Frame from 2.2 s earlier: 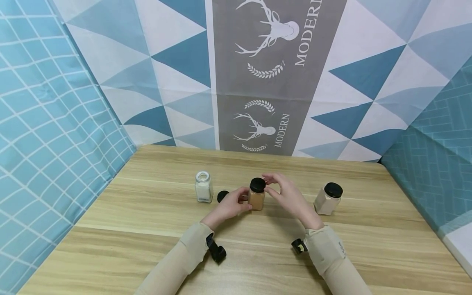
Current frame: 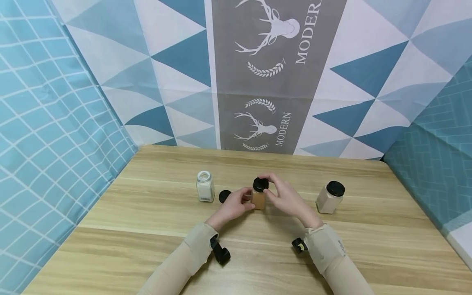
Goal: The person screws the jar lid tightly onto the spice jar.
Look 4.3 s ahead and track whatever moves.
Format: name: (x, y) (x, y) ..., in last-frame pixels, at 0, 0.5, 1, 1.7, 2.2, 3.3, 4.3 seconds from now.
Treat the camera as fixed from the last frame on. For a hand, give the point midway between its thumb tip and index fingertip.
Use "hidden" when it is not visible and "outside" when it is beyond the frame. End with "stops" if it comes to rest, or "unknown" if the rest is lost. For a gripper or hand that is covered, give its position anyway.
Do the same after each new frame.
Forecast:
left hand: (251, 198) (252, 197) (251, 197) (237, 206) (214, 211) (194, 191) (197, 189)
right hand: (258, 184) (260, 184) (259, 184) (257, 181) (237, 190) (214, 197) (216, 197)

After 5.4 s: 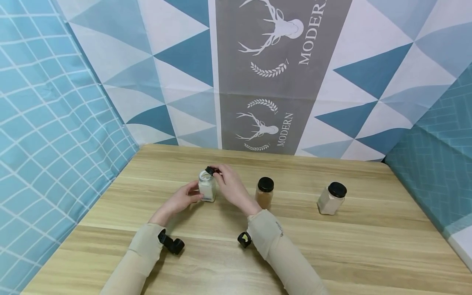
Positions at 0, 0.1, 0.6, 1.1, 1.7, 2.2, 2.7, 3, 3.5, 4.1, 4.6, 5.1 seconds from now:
right hand: (207, 170) (204, 170) (198, 176) (203, 176) (207, 173) (203, 173) (202, 173) (206, 172) (207, 172) (201, 174) stops

